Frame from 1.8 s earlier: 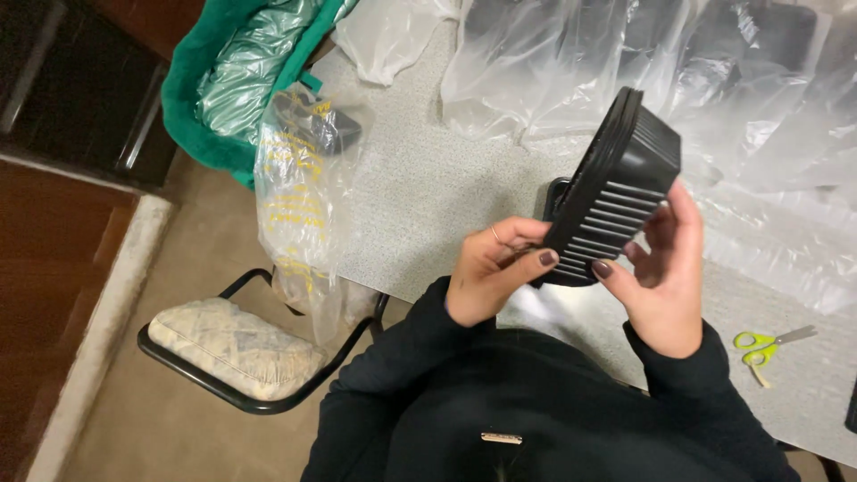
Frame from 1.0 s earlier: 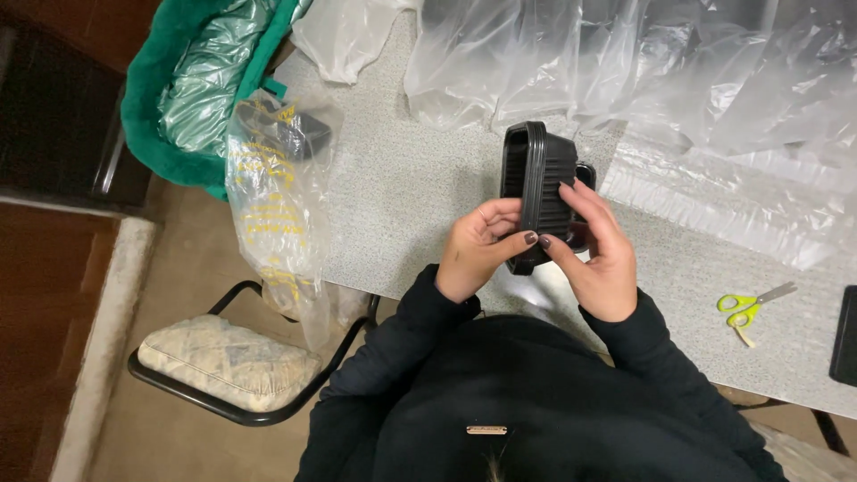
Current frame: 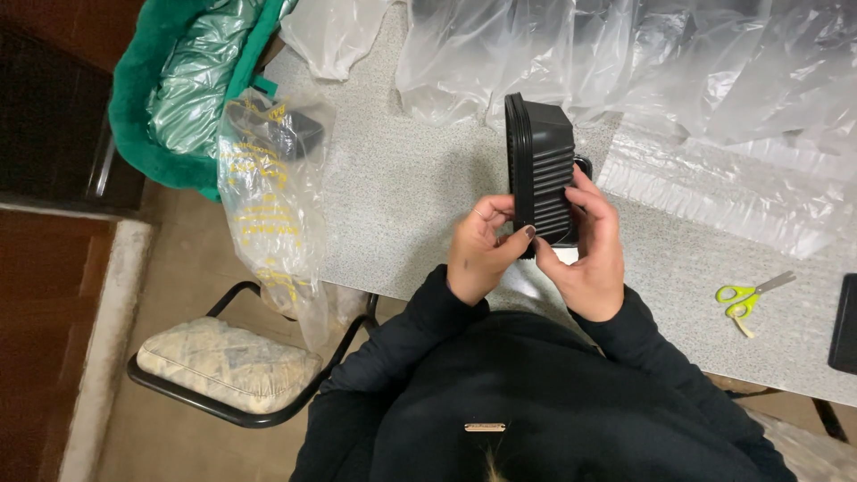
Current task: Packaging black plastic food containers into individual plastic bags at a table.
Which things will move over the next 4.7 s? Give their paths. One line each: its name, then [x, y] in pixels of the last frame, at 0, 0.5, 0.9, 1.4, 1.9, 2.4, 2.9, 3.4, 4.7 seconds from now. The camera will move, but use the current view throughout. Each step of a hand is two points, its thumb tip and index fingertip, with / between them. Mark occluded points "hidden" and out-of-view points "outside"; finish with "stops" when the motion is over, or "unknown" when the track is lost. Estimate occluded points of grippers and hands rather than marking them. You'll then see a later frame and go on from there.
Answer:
stack of black plastic containers: [540, 174] [542, 172] [545, 174] [540, 175] [542, 176] [544, 173] [536, 181] [526, 181] [499, 151]
black plastic food container: hidden hidden hidden hidden hidden hidden [575, 176] [575, 171] [574, 196]
left hand: [529, 232]/[523, 203] [530, 232]/[526, 206] [528, 231]/[523, 205] [526, 228]/[523, 205] [528, 227]/[524, 205] [530, 225]/[527, 202] [534, 234]/[527, 206] [517, 220]/[512, 194] [495, 211]/[487, 181]
right hand: [534, 241]/[568, 194] [534, 239]/[575, 180] [534, 240]/[582, 178] [539, 238]/[579, 174] [538, 238]/[582, 174] [537, 239]/[582, 169] [546, 240]/[601, 166] [583, 211]/[606, 171] [563, 213]/[580, 174]

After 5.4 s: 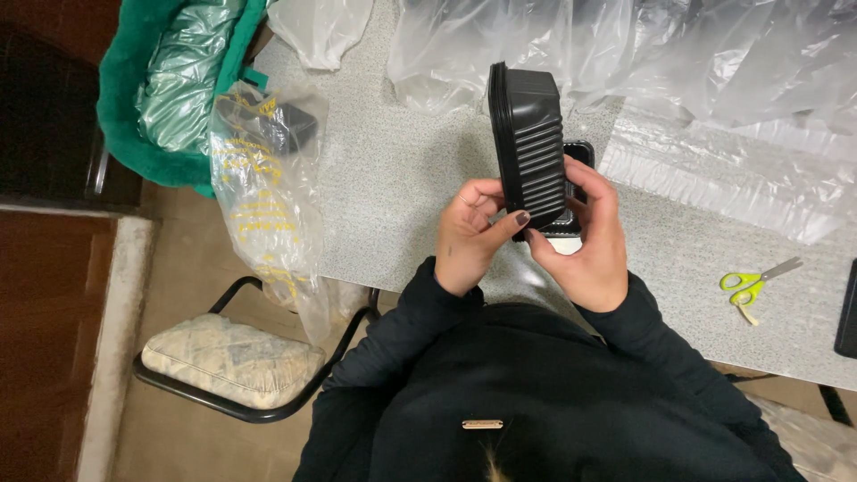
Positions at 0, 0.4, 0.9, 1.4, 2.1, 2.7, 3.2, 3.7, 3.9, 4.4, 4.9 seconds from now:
stack of black plastic containers: [528, 150] [527, 150] [534, 148] [536, 160] [527, 170] [425, 143] [465, 153] [526, 154] [525, 152] [524, 155] [531, 153]
black plastic food container: hidden hidden hidden hidden [566, 152] [562, 179] [568, 193] stops
left hand: [521, 215]/[512, 188] [519, 217]/[513, 188] [522, 219]/[516, 192] [530, 223]/[523, 198] [518, 218]/[513, 191] [410, 187]/[403, 163] [460, 197]/[454, 170] [523, 218]/[514, 191] [523, 217]/[515, 192] [523, 219]/[515, 192] [530, 222]/[524, 194]
right hand: [528, 232]/[568, 170] [531, 231]/[568, 170] [533, 226]/[574, 168] [530, 229]/[580, 161] [583, 193]/[608, 152] [614, 192]/[617, 177] [594, 206]/[608, 186] [536, 229]/[568, 168] [534, 231]/[565, 167] [534, 231]/[563, 169] [537, 225]/[586, 157]

